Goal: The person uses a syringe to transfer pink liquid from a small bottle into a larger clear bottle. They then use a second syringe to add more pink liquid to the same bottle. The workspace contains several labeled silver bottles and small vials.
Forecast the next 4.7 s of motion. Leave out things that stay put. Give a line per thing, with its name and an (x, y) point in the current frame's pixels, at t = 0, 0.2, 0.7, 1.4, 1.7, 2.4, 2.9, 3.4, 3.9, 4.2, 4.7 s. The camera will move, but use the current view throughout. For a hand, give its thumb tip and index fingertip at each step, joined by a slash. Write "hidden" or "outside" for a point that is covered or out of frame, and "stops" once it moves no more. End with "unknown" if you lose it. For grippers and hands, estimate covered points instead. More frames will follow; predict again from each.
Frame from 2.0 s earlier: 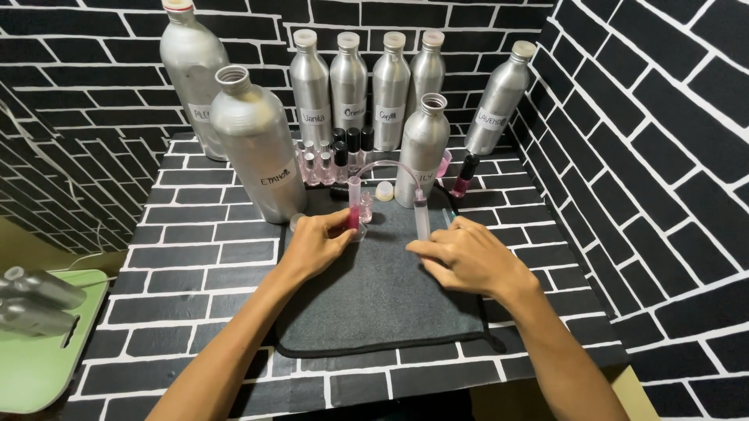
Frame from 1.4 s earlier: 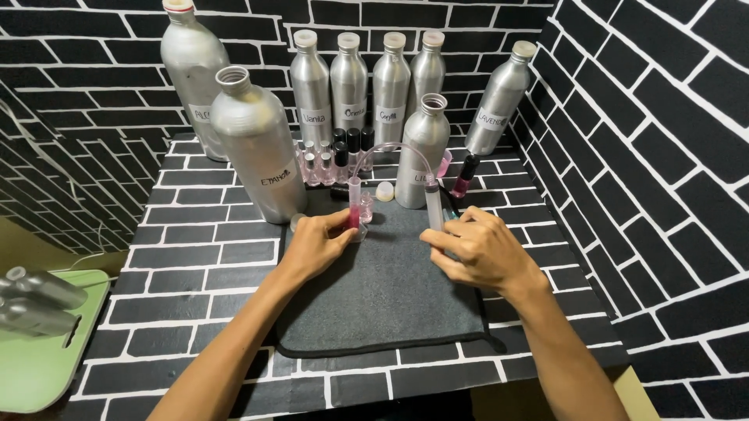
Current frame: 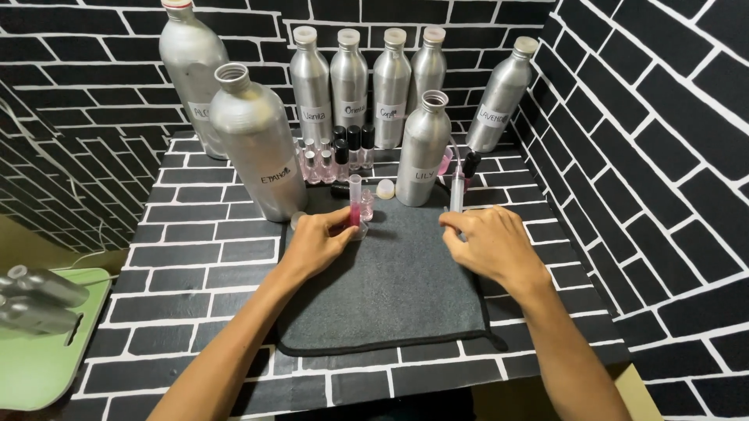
clear plastic graduated cylinder: (356, 206) (356, 206) (356, 206) (374, 216) (411, 235) (442, 206) (436, 210) (425, 211) (431, 207) stops
small clear glass perfume bottle: (367, 208) (367, 208) (367, 208) (367, 208) (367, 208) (365, 207) (374, 221) (380, 238) (382, 241) stops
syringe with flexible clear tube: (456, 201) (451, 204) (444, 228) (443, 242) (443, 242) (443, 242) (443, 242) hidden hidden hidden hidden
left hand: (359, 232)/(363, 209) (358, 232)/(362, 208) (357, 232)/(360, 208) (376, 239)/(384, 226) (403, 259)/(416, 242) (375, 220)/(364, 193) (379, 231)/(372, 210) (390, 250)/(383, 229) (392, 253)/(385, 234) stops
right hand: (447, 227)/(443, 228) (447, 236)/(449, 243) (445, 248)/(448, 230) (416, 231)/(415, 213) (403, 237)/(405, 225) (442, 199)/(439, 185) (431, 211)/(433, 196) (425, 215)/(415, 205) (432, 217)/(413, 206) (436, 218)/(413, 206) (439, 218)/(413, 204)

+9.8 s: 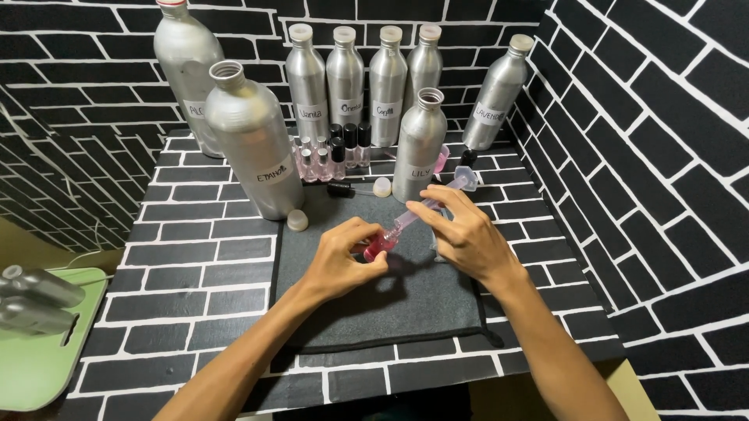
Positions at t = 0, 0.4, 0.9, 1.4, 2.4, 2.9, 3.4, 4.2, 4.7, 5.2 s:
clear plastic graduated cylinder: (431, 202) (430, 202) (429, 202) (430, 202) (415, 204) (378, 185) (353, 177) stops
small clear glass perfume bottle: (380, 244) (380, 244) (380, 244) (381, 244) (373, 232) (377, 238) (378, 237) (373, 237) stops
syringe with green needle: hidden hidden hidden hidden hidden hidden (461, 230) (461, 230) (469, 232) (503, 243)
left hand: (388, 254)/(385, 239) (388, 255)/(385, 238) (389, 256)/(385, 237) (389, 255)/(386, 236) (381, 242)/(376, 220) (382, 249)/(379, 227) (380, 254)/(377, 234) (375, 254)/(371, 240) (371, 252)/(365, 242) (372, 252)/(367, 233)
right hand: (439, 219)/(410, 203) (438, 219)/(408, 203) (439, 219)/(409, 204) (439, 219)/(409, 205) (410, 206)/(407, 187) (375, 187)/(381, 167) (348, 179)/(354, 160) (407, 200)/(402, 190) (463, 248)/(460, 223) (486, 259)/(470, 236)

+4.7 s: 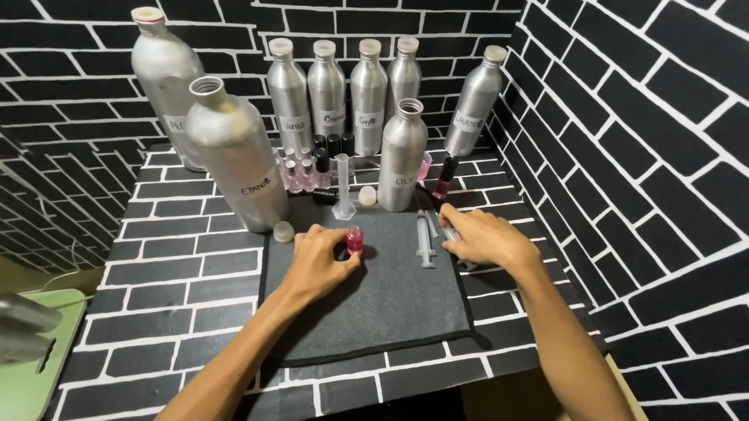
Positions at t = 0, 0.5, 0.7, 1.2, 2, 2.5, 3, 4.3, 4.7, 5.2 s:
syringe with green needle: (452, 236) (481, 245) (457, 190) (415, 186) (386, 183) (388, 186) stops
left hand: (359, 259)/(352, 250) (359, 259)/(354, 240) (358, 258)/(354, 239) (360, 255)/(353, 238) (362, 256)/(349, 256) (368, 263)/(363, 246) stops
right hand: (448, 252)/(444, 228) (470, 262)/(453, 240) (438, 202)/(436, 192) (411, 187)/(419, 174) (417, 172)/(403, 159) (416, 165)/(402, 161) (415, 159)/(403, 163) stops

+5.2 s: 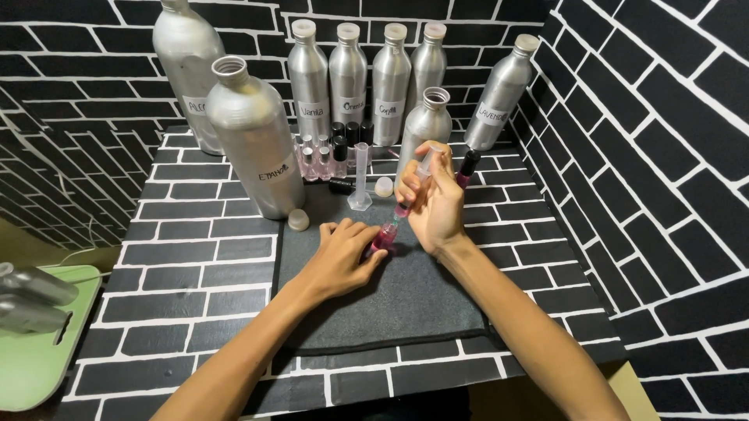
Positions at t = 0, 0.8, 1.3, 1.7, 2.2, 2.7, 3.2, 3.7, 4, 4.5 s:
syringe with green needle: (418, 180) (419, 179) (418, 179) (417, 180) (418, 181) (419, 181) (421, 181) (423, 181) (423, 181) (452, 185)
right hand: (442, 150)/(423, 152) (444, 149)/(424, 149) (443, 151)/(421, 151) (443, 152)/(417, 164) (443, 152)/(417, 166) (445, 153)/(414, 170) (448, 153)/(414, 185) (452, 152)/(417, 183) (450, 153)/(415, 182) (515, 150)/(458, 191)

